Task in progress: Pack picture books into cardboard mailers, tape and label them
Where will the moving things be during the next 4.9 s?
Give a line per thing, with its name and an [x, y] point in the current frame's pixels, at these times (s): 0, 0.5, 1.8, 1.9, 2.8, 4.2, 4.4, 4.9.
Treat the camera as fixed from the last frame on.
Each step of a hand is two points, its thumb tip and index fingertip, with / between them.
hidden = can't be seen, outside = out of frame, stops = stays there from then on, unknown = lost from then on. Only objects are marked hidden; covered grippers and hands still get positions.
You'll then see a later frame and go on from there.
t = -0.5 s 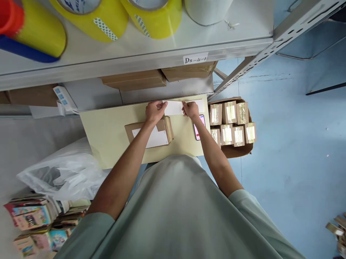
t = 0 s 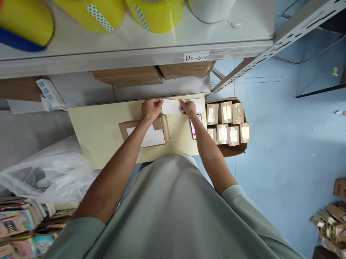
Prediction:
white shipping label: [171, 106] [171, 107] [138, 212] [135, 217] [134, 225] [90, 218] [75, 221] [8, 231]
left hand: [162, 101]/[162, 105] [161, 101]/[161, 106] [117, 201]/[119, 195] [115, 205]/[120, 196] [115, 211]/[120, 200] [110, 208]/[99, 187] [104, 205]/[91, 185] [50, 206]/[35, 193]
right hand: [178, 98]/[181, 108] [179, 99]/[181, 108] [170, 187]/[184, 179] [168, 191]/[177, 182] [168, 196]/[171, 188] [128, 189]/[124, 184] [98, 209]/[102, 200] [63, 198]/[61, 203]

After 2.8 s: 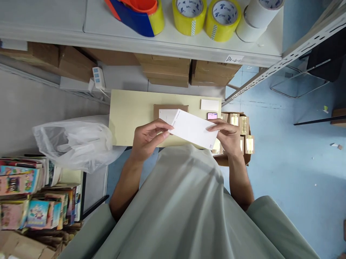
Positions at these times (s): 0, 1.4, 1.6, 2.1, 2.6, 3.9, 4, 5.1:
white shipping label: [194, 129] [171, 120] [161, 123] [120, 128] [75, 128] [106, 118] [113, 119] [163, 127]
left hand: [170, 133]/[171, 130] [168, 129]/[166, 112] [160, 131]/[157, 113] [115, 129]/[117, 112] [70, 127]/[72, 111] [65, 97]/[65, 97] [83, 103]/[86, 106] [152, 125]/[152, 126]
right hand: [209, 130]/[208, 132] [179, 123]/[176, 121] [157, 131]/[159, 128] [125, 126]/[123, 130] [83, 127]/[83, 130] [107, 121]/[117, 126] [115, 122]/[123, 126] [181, 128]/[181, 131]

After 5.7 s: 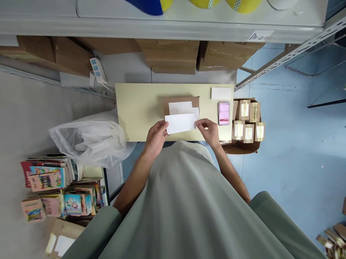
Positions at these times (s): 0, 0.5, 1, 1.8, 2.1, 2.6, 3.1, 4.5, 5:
white shipping label: [181, 123] [183, 120] [183, 110] [181, 110] [182, 110] [181, 110] [179, 109] stops
left hand: [169, 122]/[168, 124] [174, 118]/[171, 120] [172, 108]/[173, 110] [173, 107]/[172, 109] [173, 107]/[172, 110] [173, 108]/[172, 110] [173, 108]/[173, 110] [171, 114]/[168, 109] [171, 120]/[165, 111]
right hand: [196, 122]/[196, 125] [194, 117]/[196, 122] [194, 109]/[193, 112] [193, 110]/[194, 113] [192, 115]/[195, 116] [187, 115]/[189, 116] [180, 110]/[181, 111] [167, 103]/[176, 104] [172, 116]/[174, 109]

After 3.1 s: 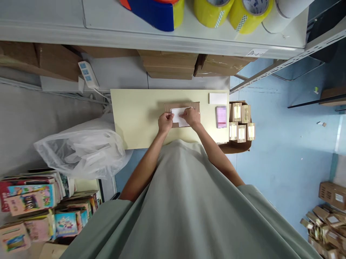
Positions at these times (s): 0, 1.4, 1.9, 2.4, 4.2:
brown cardboard mailer: [182, 114] [182, 114] [182, 114] [181, 114] [241, 164]
left hand: [174, 113]/[174, 115] [173, 120]/[169, 114] [173, 125]/[166, 117] [172, 125]/[165, 117] [232, 165]/[230, 164]
right hand: [181, 116]/[182, 117] [168, 109]/[176, 109] [173, 122]/[175, 115] unknown

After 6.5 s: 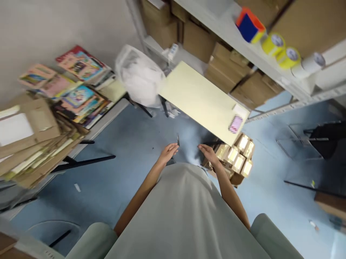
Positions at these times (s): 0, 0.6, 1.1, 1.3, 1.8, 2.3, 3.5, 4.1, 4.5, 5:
small blue and yellow picture book: hidden [74, 93] [74, 93] [74, 93] [73, 94] [71, 70] [191, 69] [190, 67] [193, 64] [197, 72]
left hand: [179, 145]/[179, 145] [99, 116]/[112, 119] [59, 93]/[64, 98] [58, 96]/[57, 94] [63, 97]/[74, 98] [39, 71]/[56, 73] [187, 66]/[187, 73] [187, 59]/[186, 66] [190, 64]/[189, 67] [192, 66]/[190, 67]
right hand: [198, 146]/[197, 146] [121, 109]/[127, 110] [75, 81]/[84, 87] [67, 76]/[77, 83] [44, 68]/[61, 77] [60, 67]/[81, 83] [199, 71]/[195, 79] [198, 73]/[194, 76] [195, 62]/[195, 63] [201, 65]/[197, 72]

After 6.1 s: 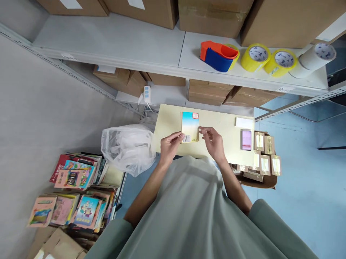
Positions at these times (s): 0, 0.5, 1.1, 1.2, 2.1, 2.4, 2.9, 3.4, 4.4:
small blue and yellow picture book: [190, 127] [193, 126] [191, 133] [191, 133] [185, 130] [186, 129] [190, 129] [189, 128] [162, 124]
left hand: [185, 134]/[185, 133] [200, 142]/[200, 135] [183, 134]/[181, 129] [183, 135]/[181, 130] [177, 132]/[171, 132] [175, 129]/[176, 131] [185, 126]/[179, 133] [181, 126]/[183, 129] [139, 144]/[135, 139]
right hand: [203, 130]/[201, 133] [198, 130]/[196, 130] [202, 133]/[200, 133] [202, 133]/[199, 133] [195, 131]/[197, 128] [197, 128]/[194, 127] [198, 124]/[199, 132] [203, 121]/[197, 130] [165, 139]/[170, 136]

